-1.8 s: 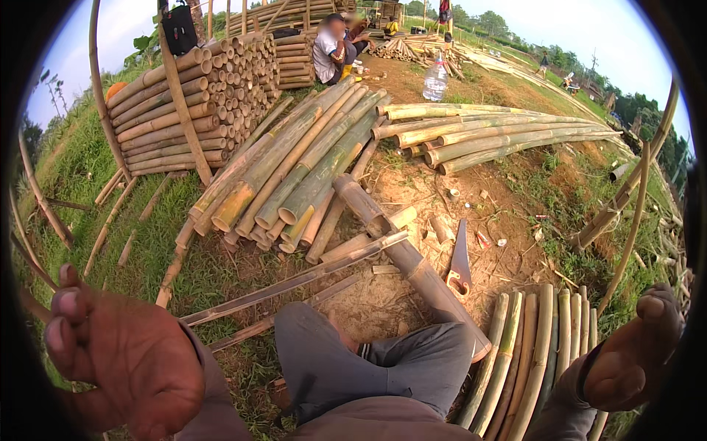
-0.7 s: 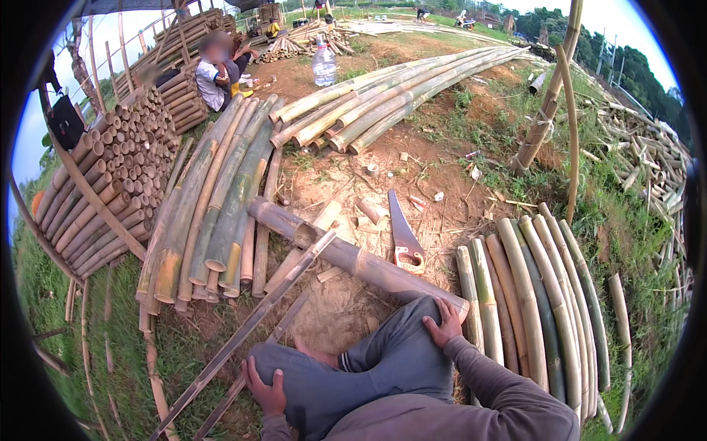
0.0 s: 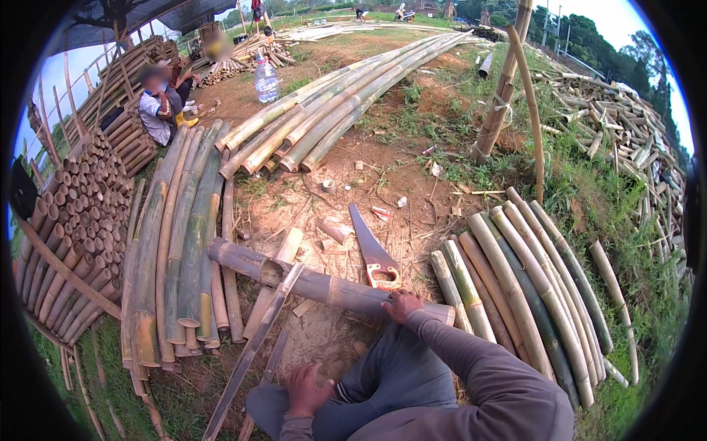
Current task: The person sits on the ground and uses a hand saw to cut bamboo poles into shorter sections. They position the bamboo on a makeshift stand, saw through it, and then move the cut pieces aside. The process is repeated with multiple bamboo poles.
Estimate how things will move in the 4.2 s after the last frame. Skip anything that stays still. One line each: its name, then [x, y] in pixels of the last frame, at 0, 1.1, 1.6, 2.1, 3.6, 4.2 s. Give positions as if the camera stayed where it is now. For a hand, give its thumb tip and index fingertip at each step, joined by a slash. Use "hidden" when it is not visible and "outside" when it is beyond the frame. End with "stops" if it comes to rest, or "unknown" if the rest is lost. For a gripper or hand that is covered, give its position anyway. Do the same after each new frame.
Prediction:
hand saw with orange handle: [372, 250] [323, 208] [335, 195] [427, 265] stops
long green bamboo pole: [370, 97] [370, 97] [338, 111] [370, 118] [343, 156] [396, 141]
left hand: [331, 383]/[319, 365] [357, 369]/[350, 356] [352, 370]/[345, 359] [358, 374]/[352, 360] [372, 296]/[359, 285] [373, 294]/[359, 287]
right hand: [381, 305]/[391, 295] [341, 246]/[346, 237] [349, 220]/[353, 217] [435, 304]/[443, 297] [322, 183]/[332, 193] [386, 207]/[386, 214]

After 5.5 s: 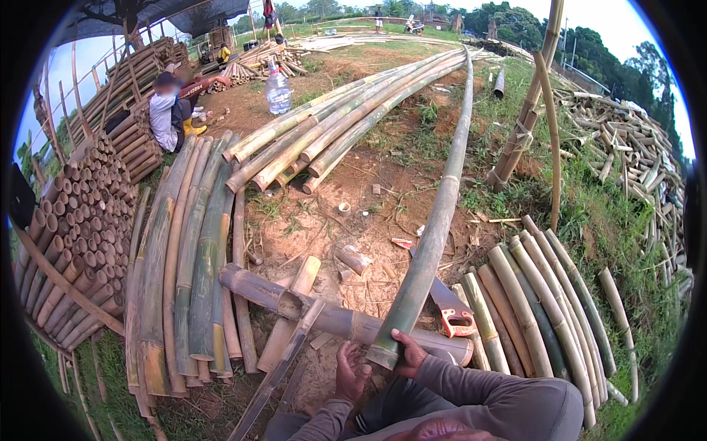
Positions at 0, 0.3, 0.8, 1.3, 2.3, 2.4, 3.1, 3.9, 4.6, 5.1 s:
long green bamboo pole: [450, 187] [425, 260] [401, 287] [429, 262] [380, 310] [377, 305] [274, 333] [301, 318] [263, 334] [228, 399]
long thin bamboo measuring strip: [276, 373] [276, 373] [276, 373] [276, 373] [276, 373] [276, 373] [276, 373] [249, 431] outside outside
left hand: [369, 366]/[348, 344] [318, 425]/[297, 418] [297, 425]/[285, 422] [287, 426]/[281, 422] [295, 430]/[288, 427] [294, 429]/[287, 426] outside/[206, 440] [274, 414]/[251, 403] [273, 433]/[261, 430] [282, 416]/[265, 413]
right hand: [392, 330]/[378, 336] [324, 422]/[321, 426] [428, 388]/[422, 364] [418, 388]/[419, 365] [407, 274]/[397, 275] [411, 264]/[400, 267] [253, 413]/[257, 416] [321, 265]/[317, 273] [211, 395]/[219, 397] [293, 378]/[297, 364]

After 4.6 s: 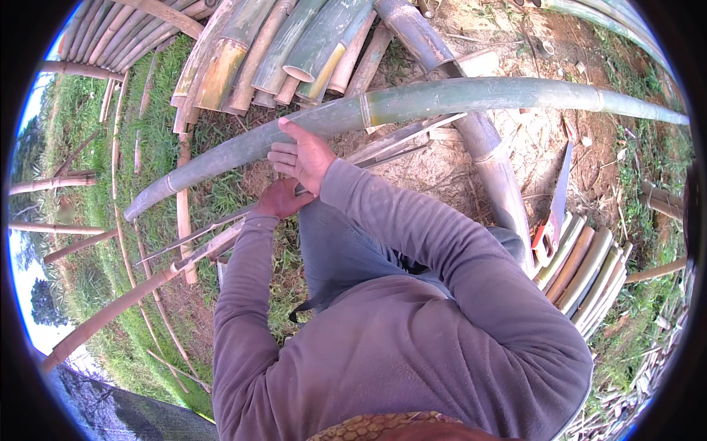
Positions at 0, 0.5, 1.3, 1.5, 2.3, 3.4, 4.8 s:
long green bamboo pole: [453, 96] [323, 159] [323, 159] [323, 159] [343, 149] [354, 150] [374, 140]
long thin bamboo measuring strip: [271, 203] [243, 205] [261, 214] [267, 217] [259, 219] [212, 210] [246, 165]
left hand: [316, 199]/[302, 187] [344, 189]/[326, 173] [324, 183]/[310, 182] [320, 172]/[304, 157] [317, 170]/[309, 133] [195, 221]/[199, 201] [281, 168]/[259, 148]
right hand: [279, 129]/[284, 132] [391, 155]/[403, 141] [417, 163]/[422, 150] [430, 159]/[432, 142] [420, 137]/[401, 107] [383, 186]/[378, 168] [333, 141]/[339, 123]

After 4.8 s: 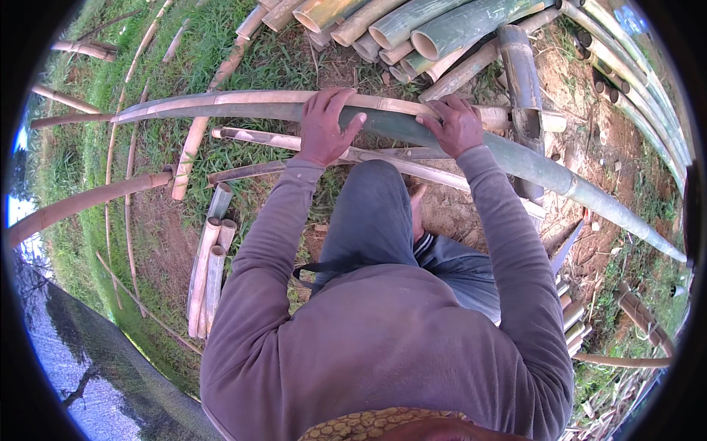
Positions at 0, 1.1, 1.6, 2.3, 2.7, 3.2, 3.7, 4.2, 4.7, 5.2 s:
hand saw with orange handle: [564, 249] [564, 249] [558, 262] [580, 279] [552, 271] [559, 245] [564, 238] [560, 242] [559, 235] [559, 230]
long green bamboo pole: [464, 141] [537, 163] [555, 163] [563, 168] [535, 155] stops
long thin bamboo measuring strip: [315, 98] [337, 99] [419, 108] [429, 107] [370, 86] [360, 85] [362, 81] [361, 89] [359, 85] [359, 81]
left hand: [357, 119]/[345, 88] [404, 135]/[420, 101] [483, 152]/[497, 122] [525, 144]/[524, 131] [512, 132]/[508, 118] [524, 139]/[517, 125] [527, 137]/[525, 123] [530, 141]/[529, 127] [525, 138]/[525, 124] [526, 136]/[525, 120]
right hand: [419, 120]/[430, 107] [542, 162]/[520, 165] [537, 275]/[535, 287] [544, 310]/[546, 306] [523, 318]/[523, 309] [538, 298]/[542, 289] [538, 296]/[552, 290] [533, 279]/[548, 275] [532, 278]/[549, 273] [537, 279]/[545, 268]

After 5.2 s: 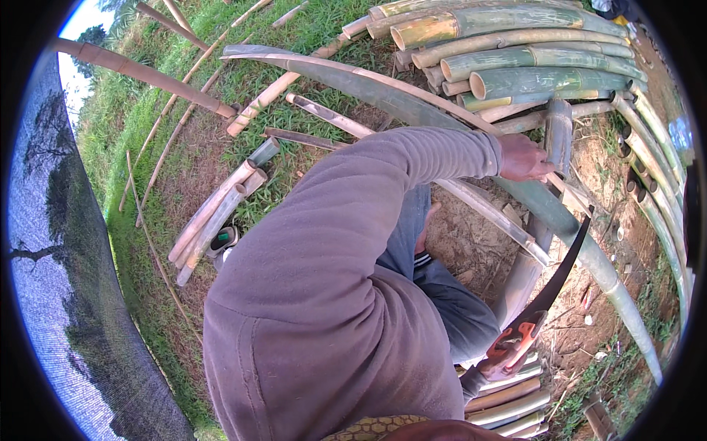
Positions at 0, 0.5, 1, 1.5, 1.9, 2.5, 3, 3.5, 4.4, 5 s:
hand saw with orange handle: [551, 289] [553, 284] [551, 285] [550, 286] [550, 286] [542, 307] [515, 307] [546, 298] [567, 300] [567, 300]
long green bamboo pole: [541, 202] [541, 202] [544, 205] [546, 211] [545, 208] [544, 210] [550, 217] [540, 198] [511, 182] [511, 182]
long thin bamboo measuring strip: [420, 94] [415, 91] [417, 93] [421, 100] [423, 98] [453, 121] [463, 136] [418, 126] [348, 131] [360, 119]
left hand: [540, 182]/[544, 169] [541, 186]/[547, 173] [544, 194]/[549, 179] [546, 199]/[550, 186] [545, 194]/[548, 182] [538, 188]/[543, 176] [542, 200]/[544, 190] [516, 207]/[527, 194] [391, 155]/[370, 152] [415, 142]/[389, 144]
right hand: [515, 341]/[526, 334] [515, 336]/[519, 337] [517, 340]/[526, 331] [519, 340]/[527, 330] [518, 341]/[521, 336] [504, 361]/[507, 355] [470, 374]/[478, 368] [497, 326]/[517, 334] [487, 253]/[500, 243] [513, 248]/[524, 235]

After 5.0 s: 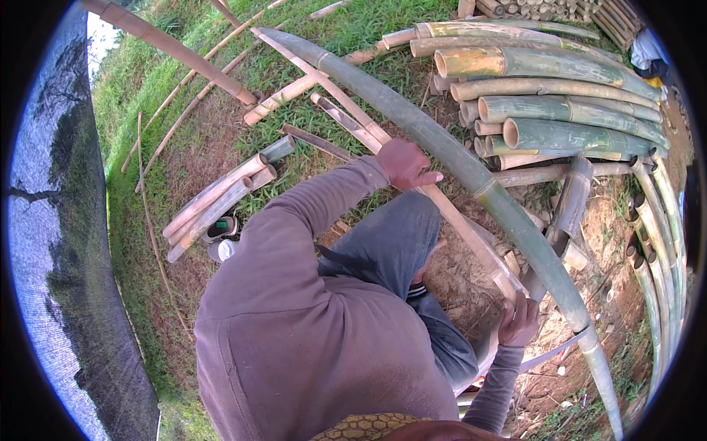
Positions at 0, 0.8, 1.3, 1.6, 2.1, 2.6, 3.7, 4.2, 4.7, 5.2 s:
hand saw with orange handle: [544, 357] [544, 357] [544, 357] [528, 362] [521, 361] [528, 359] [493, 355] [495, 352] [510, 388] [546, 320]
long green bamboo pole: [519, 232] [519, 232] [520, 248] [537, 262] [542, 265] [539, 261] [538, 261] [538, 259] [546, 262] [545, 264]
long thin bamboo measuring strip: [387, 143] [473, 173] [502, 188] [508, 201] [506, 200] [503, 198] [486, 189] [490, 190] [466, 211] [437, 197]
left hand: [437, 179]/[410, 174] [477, 185]/[477, 164] [529, 242]/[536, 235] [527, 240]/[534, 232] [529, 238]/[534, 232] [530, 240]/[530, 233] [530, 238]/[524, 231] [532, 239]/[529, 230] [503, 260]/[513, 253] [546, 255]/[542, 234]
right hand: [507, 301]/[521, 290] [539, 271]/[550, 263] [538, 257]/[553, 250] [499, 374]/[500, 383] [482, 377]/[499, 382] [483, 390]/[492, 393] [441, 392]/[465, 389] [439, 397]/[464, 390] [438, 430]/[463, 431] [491, 352]/[513, 358]

